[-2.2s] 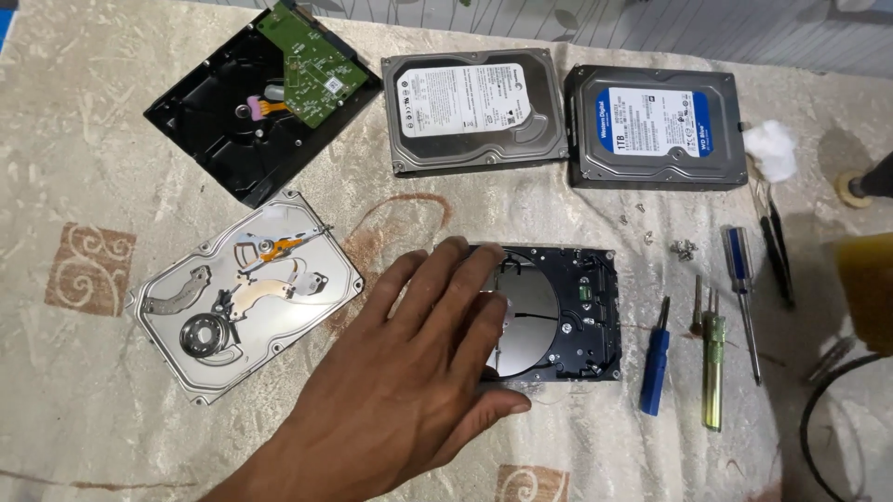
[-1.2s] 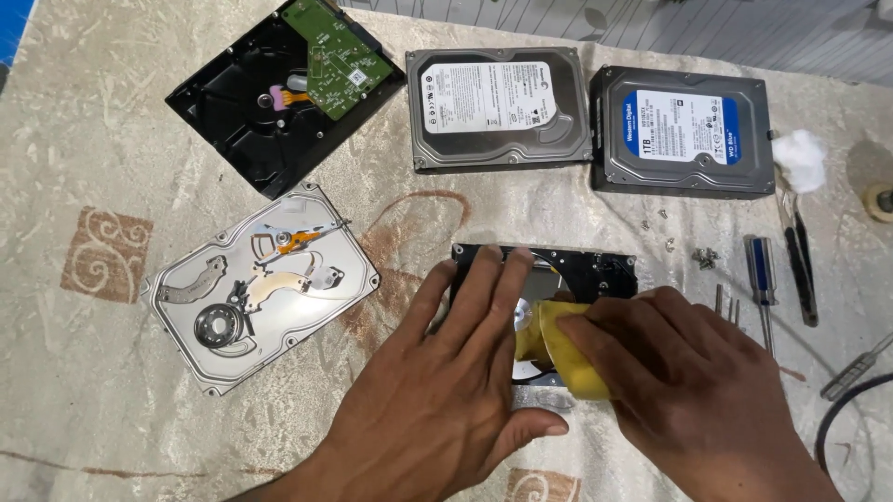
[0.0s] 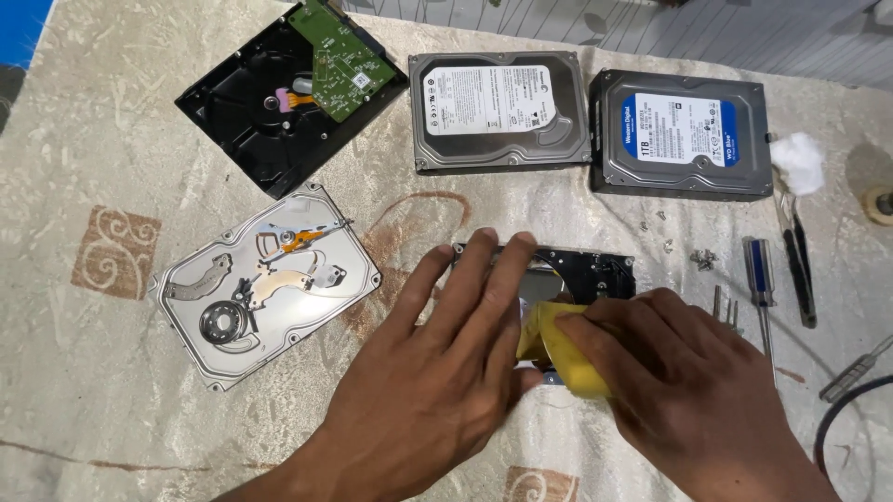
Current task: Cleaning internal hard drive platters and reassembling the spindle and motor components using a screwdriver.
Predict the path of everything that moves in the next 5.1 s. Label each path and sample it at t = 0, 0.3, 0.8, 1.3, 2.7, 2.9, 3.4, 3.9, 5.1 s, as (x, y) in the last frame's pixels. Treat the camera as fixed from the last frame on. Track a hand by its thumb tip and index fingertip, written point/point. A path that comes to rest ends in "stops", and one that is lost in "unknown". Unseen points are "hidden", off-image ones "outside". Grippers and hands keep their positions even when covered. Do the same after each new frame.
yellow sponge: (575, 351) (580, 349) (592, 355) (584, 349) (579, 353) (579, 349) (544, 293) (563, 308) (569, 309)
left hand: (541, 370)/(511, 292) (523, 317)/(489, 297) (493, 350)/(502, 326) (503, 334)/(527, 301) (569, 413)/(511, 330) (548, 411)/(510, 324) (517, 398)/(487, 316) (510, 402)/(483, 332) (507, 415)/(495, 333)
right hand: (620, 352)/(570, 322) (621, 348)/(574, 324) (607, 349)/(570, 312) (621, 362)/(566, 322) (600, 360)/(570, 330) (602, 353)/(566, 328) (561, 301)/(511, 269) (581, 315)/(541, 291) (606, 316)/(553, 286)

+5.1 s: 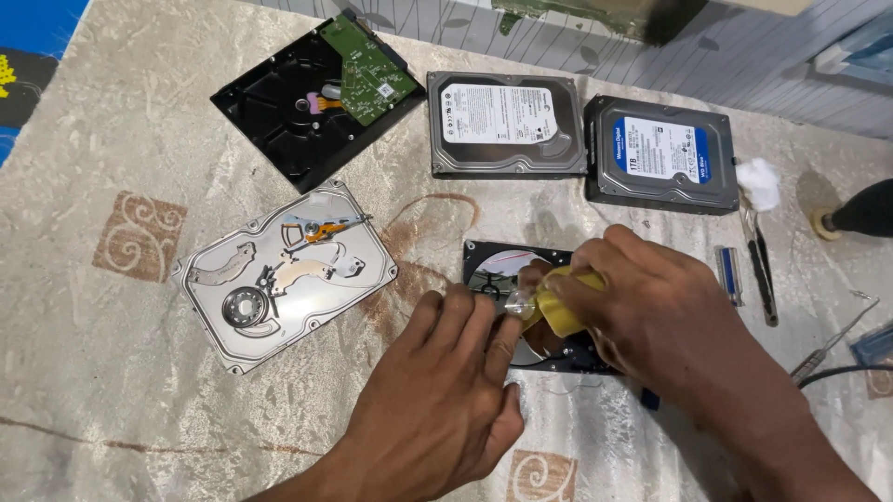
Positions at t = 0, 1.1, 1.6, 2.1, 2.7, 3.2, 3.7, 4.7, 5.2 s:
yellow sponge: (567, 303) (571, 330) (601, 285) (602, 289) (612, 282) (560, 300) (561, 305) stops
left hand: (516, 393)/(505, 319) (528, 382)/(530, 295) (505, 411)/(509, 327) (522, 386)/(536, 285) (496, 406)/(507, 308) (506, 410)/(522, 314) (510, 404)/(526, 312) (517, 418)/(506, 340) (511, 380)/(512, 313)
right hand: (599, 311)/(554, 281) (605, 356)/(559, 313) (631, 299)/(581, 259) (618, 317)/(585, 260) (629, 311)/(598, 245) (584, 326)/(547, 274) (603, 329)/(549, 283) (611, 319)/(543, 280) (604, 329)/(551, 280)

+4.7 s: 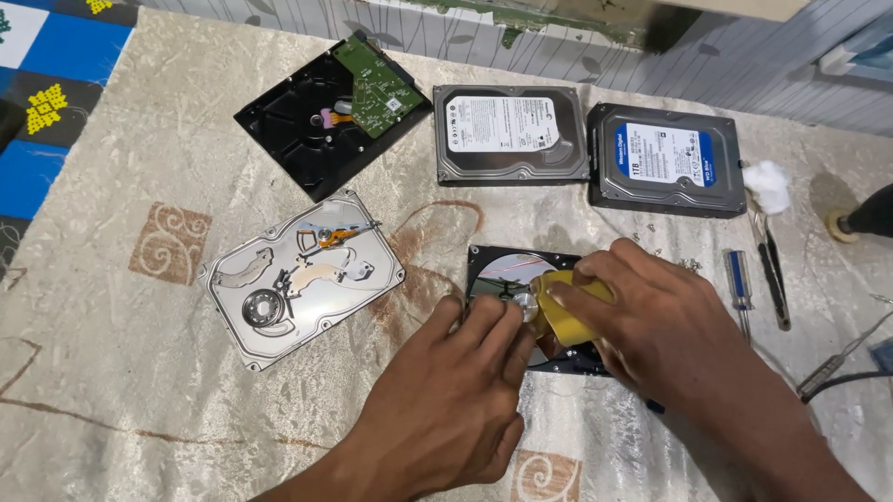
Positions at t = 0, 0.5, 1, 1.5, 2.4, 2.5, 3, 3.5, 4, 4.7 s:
yellow sponge: (571, 307) (571, 308) (570, 307) (571, 306) (583, 324) (583, 323) (590, 327) (587, 338) (592, 331) (584, 348)
left hand: (519, 415)/(508, 339) (513, 378)/(514, 313) (504, 363)/(496, 308) (519, 378)/(500, 345) (507, 397)/(483, 368) (512, 400)/(494, 372) (513, 376)/(476, 358) (527, 381)/(513, 326) (519, 399)/(490, 375) (529, 392)/(512, 359)
right hand: (615, 321)/(545, 282) (609, 331)/(555, 282) (606, 322)/(552, 283) (607, 322)/(549, 283) (618, 362)/(557, 301) (613, 359)/(554, 302) (603, 355)/(562, 305) (608, 368)/(564, 319) (614, 352)/(570, 310) (608, 373)/(561, 327)

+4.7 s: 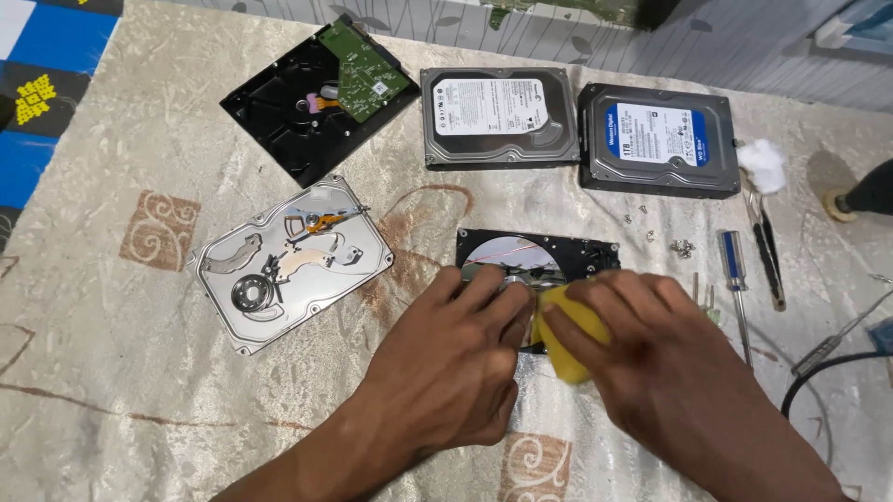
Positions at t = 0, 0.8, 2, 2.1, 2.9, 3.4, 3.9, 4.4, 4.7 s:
yellow sponge: (573, 330) (592, 289) (555, 330) (569, 297) (579, 298) (545, 353) (567, 313) (565, 297) (573, 351)
left hand: (516, 374)/(501, 342) (505, 376)/(520, 304) (492, 371)/(501, 311) (493, 367)/(515, 295) (489, 379)/(515, 289) (489, 366)/(512, 291) stops
right hand: (598, 355)/(549, 309) (619, 351)/(569, 267) (574, 363)/(528, 324) (582, 335)/(549, 282) (604, 344)/(570, 278) (560, 373)/(532, 341) (578, 357)/(553, 298) (586, 324)/(547, 289) (598, 387)/(563, 325)

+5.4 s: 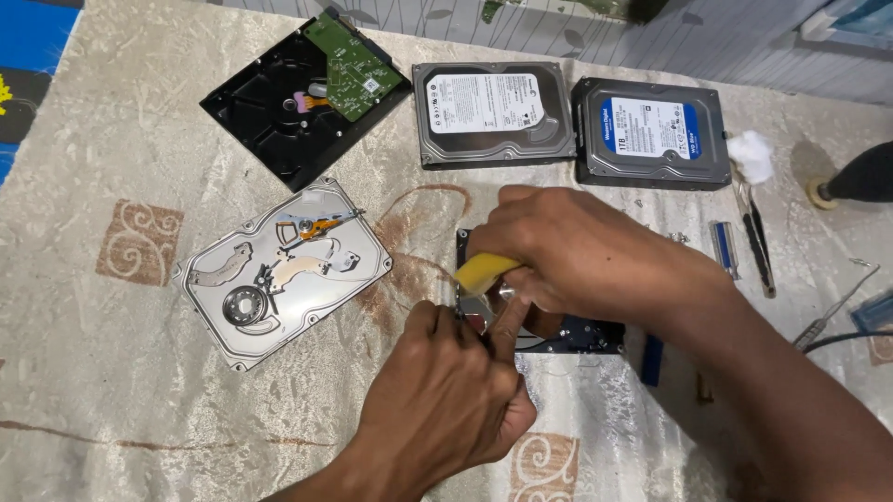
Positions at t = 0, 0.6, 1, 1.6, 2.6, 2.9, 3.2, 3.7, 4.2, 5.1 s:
yellow sponge: (487, 271) (559, 276) (456, 262) (531, 369) (635, 280) (537, 338) (518, 347) (486, 327) (550, 319) (499, 339)
left hand: (511, 386)/(515, 282) (517, 387)/(517, 291) (514, 384)/(486, 342) (493, 366)/(517, 293) (512, 312)/(519, 266) (494, 244)/(508, 212) (481, 240)/(503, 192) (471, 239)/(491, 183) (463, 242)/(483, 181) (454, 243)/(473, 182)
right hand: (517, 277)/(495, 285) (567, 291)/(552, 258) (485, 265)/(469, 272) (548, 338)/(542, 359) (638, 291)/(623, 261) (551, 354)/(532, 315) (550, 377)/(501, 315) (512, 357)/(482, 299) (572, 352)/(545, 298) (540, 337)/(522, 330)

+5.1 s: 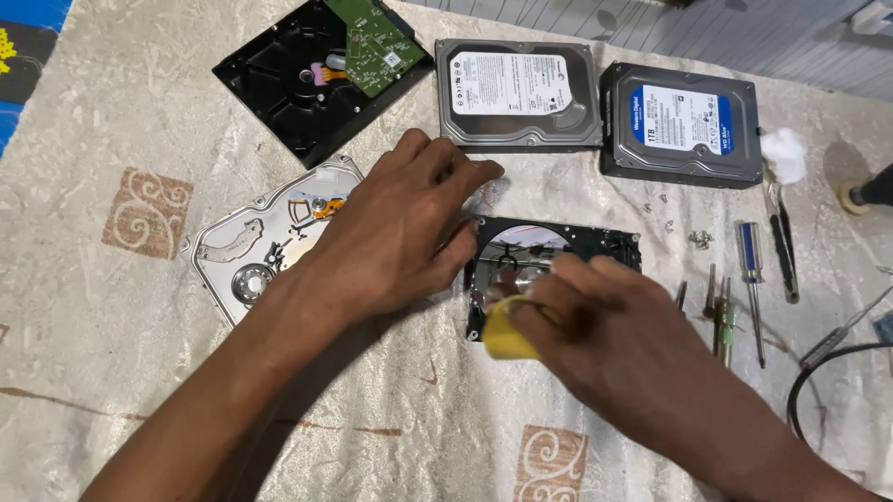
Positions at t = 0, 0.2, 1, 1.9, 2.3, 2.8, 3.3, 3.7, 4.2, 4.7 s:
yellow sponge: (512, 330) (483, 275) (483, 290) (490, 268) (769, 217) (855, 200) outside outside (823, 256) (861, 239)
left hand: (472, 230)/(495, 167) (472, 232)/(495, 170) (464, 234)/(485, 159) (467, 238)/(490, 165) (467, 217)/(485, 149) (460, 164)/(431, 169) (475, 156)/(414, 66) (482, 181)/(447, 63) (525, 220)/(493, 108) (765, 306)/(796, 271)
right hand: (554, 330)/(537, 322) (503, 306)/(494, 261) (502, 314)/(498, 291) (497, 314)/(505, 264) (770, 226)/(766, 188) (854, 222)/(853, 176) unknown

